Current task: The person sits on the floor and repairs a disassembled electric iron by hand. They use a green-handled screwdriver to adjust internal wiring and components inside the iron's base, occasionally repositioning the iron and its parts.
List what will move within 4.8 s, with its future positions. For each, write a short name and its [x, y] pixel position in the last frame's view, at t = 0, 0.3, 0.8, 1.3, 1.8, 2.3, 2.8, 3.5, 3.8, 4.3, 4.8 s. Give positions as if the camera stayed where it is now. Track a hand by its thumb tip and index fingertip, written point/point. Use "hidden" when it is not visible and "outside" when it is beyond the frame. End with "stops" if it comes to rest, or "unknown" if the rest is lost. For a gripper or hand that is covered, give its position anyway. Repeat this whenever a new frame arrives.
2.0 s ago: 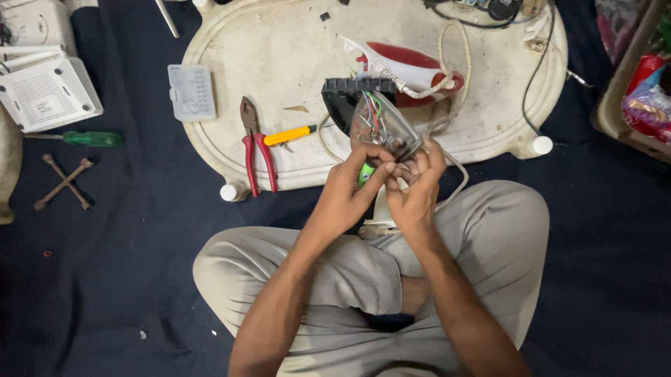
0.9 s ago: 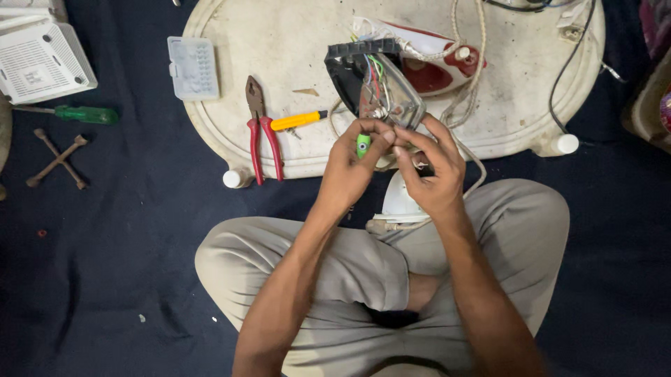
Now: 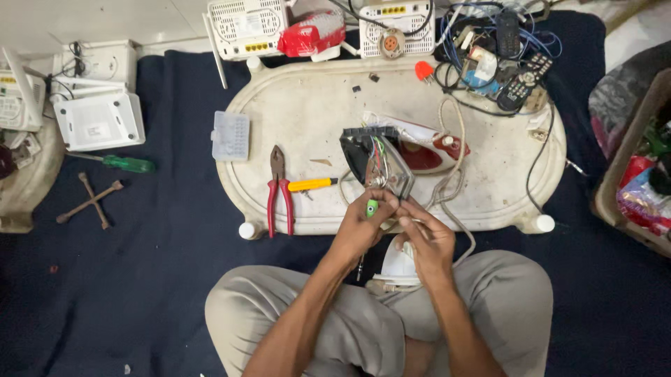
light green screwdriver: [371, 208] [374, 200] [370, 211] [372, 212] [388, 223] [392, 228] [366, 212] [352, 198] [366, 200] stops
iron base with exposed wiring: [377, 162] [377, 158] [376, 183] [377, 179] [378, 176] [376, 178] [381, 180] [383, 183] [390, 190] [387, 172] [393, 161]
red and white iron housing with cord: [421, 147] [422, 143] [408, 149] [408, 149] [408, 149] [408, 149] [408, 149] [408, 149] [408, 149] [419, 149] [428, 137]
left hand: [394, 203]/[394, 203] [396, 194]/[398, 196] [395, 206]/[395, 197] [394, 206]/[395, 195] [388, 218]/[398, 196] [390, 227]/[393, 203] [392, 211]/[387, 203] [377, 188]/[372, 185] [379, 189]/[373, 183] [384, 188]/[381, 178] [386, 185]/[385, 173]
right hand: [404, 220]/[404, 202] [413, 216]/[409, 198] [406, 214]/[409, 197] [409, 213]/[413, 204] [404, 208]/[408, 201] [401, 211]/[404, 200] [398, 214]/[411, 207] [391, 178]/[399, 158] [400, 180]/[404, 170] [409, 191]/[420, 177] [413, 190]/[429, 178]

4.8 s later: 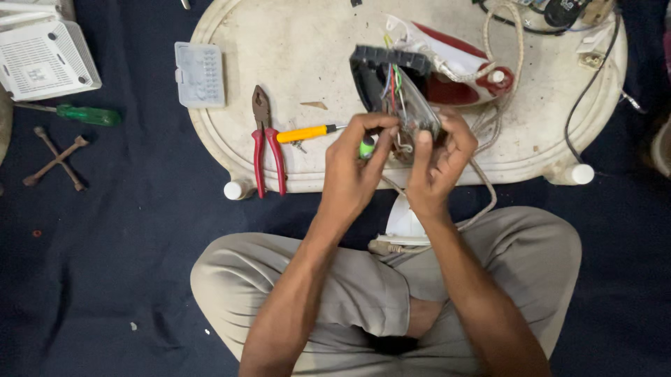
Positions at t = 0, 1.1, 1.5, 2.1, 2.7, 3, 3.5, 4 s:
light green screwdriver: [366, 149] [377, 169] [375, 170] [387, 182] [378, 174] [372, 163] [378, 157] [376, 158]
iron base with exposed wiring: [401, 101] [404, 114] [405, 113] [403, 111] [403, 111] [403, 110] stops
left hand: [391, 133]/[390, 118] [401, 163]/[409, 147] [400, 165]/[409, 148] [388, 175]/[412, 148] [399, 170]/[411, 150] [404, 160]/[405, 144] [405, 155]/[406, 139] [405, 153]/[407, 137]
right hand: [423, 137]/[444, 123] [420, 163]/[431, 152] [419, 162]/[430, 151] [418, 162]/[429, 149] [415, 165]/[427, 148] [420, 160]/[426, 144] stops

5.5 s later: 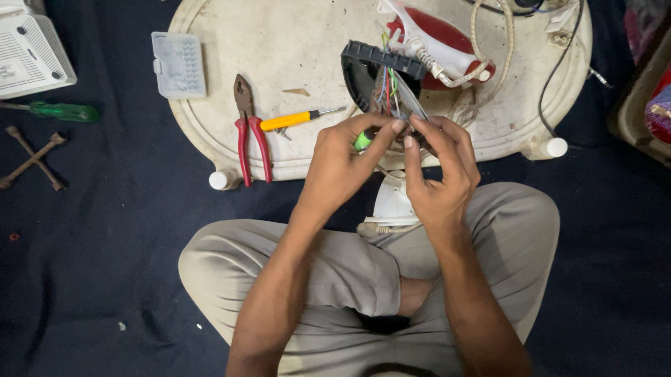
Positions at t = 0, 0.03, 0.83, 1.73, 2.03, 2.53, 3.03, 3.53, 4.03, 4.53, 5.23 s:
light green screwdriver: [363, 140] [362, 139] [366, 140] [360, 136] [335, 117] [350, 103] [357, 73] [370, 67] [377, 68] [377, 69] [397, 86]
iron base with exposed wiring: [388, 88] [388, 88] [389, 85] [390, 86] [392, 96] [394, 93] [394, 89] [396, 88] [396, 87] [394, 88] [377, 79]
left hand: [395, 132]/[396, 122] [395, 132]/[396, 121] [402, 135]/[398, 119] [401, 138]/[392, 113] [351, 105]/[340, 84] [379, 103]/[371, 51] [375, 102]/[366, 54] [385, 99]/[381, 50] [389, 102]/[383, 49] [391, 102]/[382, 50] [405, 112]/[392, 68]

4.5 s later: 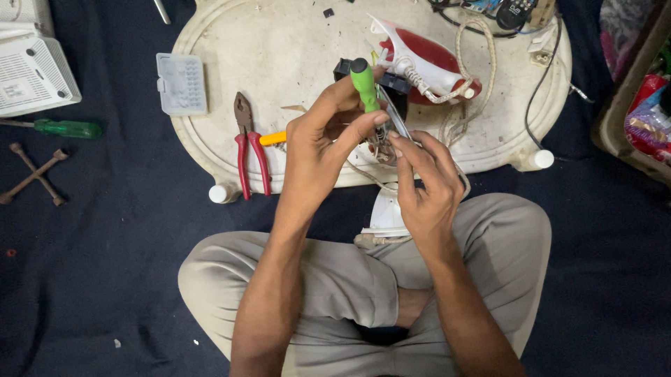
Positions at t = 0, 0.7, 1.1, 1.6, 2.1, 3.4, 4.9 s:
light green screwdriver: [367, 90] [386, 105] [404, 114] [411, 120] [411, 113] [347, 77] [392, 99]
iron base with exposed wiring: [385, 107] [368, 99] [367, 93] [369, 94] [368, 91] [382, 110] [373, 107]
left hand: [381, 119]/[371, 73] [394, 128]/[381, 88] [404, 136]/[397, 99] [410, 140]/[401, 103] [408, 137]/[399, 100] [368, 102]/[348, 63] [390, 132]/[389, 70]

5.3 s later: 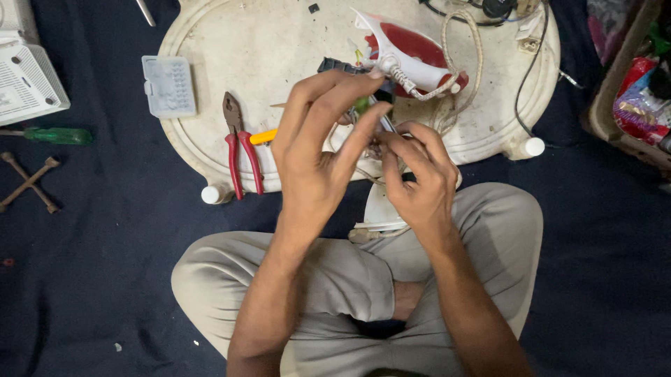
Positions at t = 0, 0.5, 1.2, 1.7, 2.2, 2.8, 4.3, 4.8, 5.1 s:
light green screwdriver: [362, 105] [361, 112] [375, 119] [379, 122] [383, 125] [392, 135] [393, 117] [392, 128] [391, 135]
iron base with exposed wiring: [369, 109] [364, 115] [352, 107] [351, 98] [355, 103] [361, 102] [358, 98] [358, 95] [361, 93]
left hand: [380, 113]/[369, 81] [381, 120]/[368, 93] [395, 124]/[378, 92] [388, 122]/[387, 95] [398, 133]/[389, 97] [415, 142]/[390, 120] [400, 124]/[399, 93] [411, 136]/[418, 104] [412, 133]/[410, 111]
right hand: [389, 150]/[387, 134] [389, 153]/[383, 134] [389, 152]/[388, 133] [392, 151]/[387, 131] [377, 160]/[391, 128] [377, 160]/[394, 131] [375, 155]/[396, 126] stops

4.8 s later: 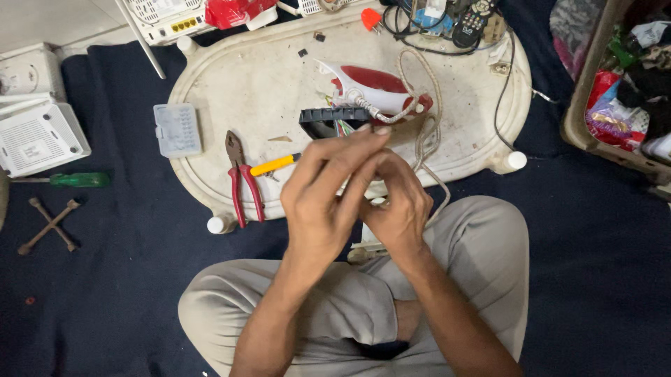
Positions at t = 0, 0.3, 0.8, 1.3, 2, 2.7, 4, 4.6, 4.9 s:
left hand: [375, 162]/[375, 136] [374, 161]/[368, 142] [371, 159]/[352, 138] [356, 152]/[349, 120] [361, 160]/[349, 135] [369, 158]/[362, 127] [366, 160]/[352, 132] [362, 159]/[341, 137] [362, 163]/[345, 151]

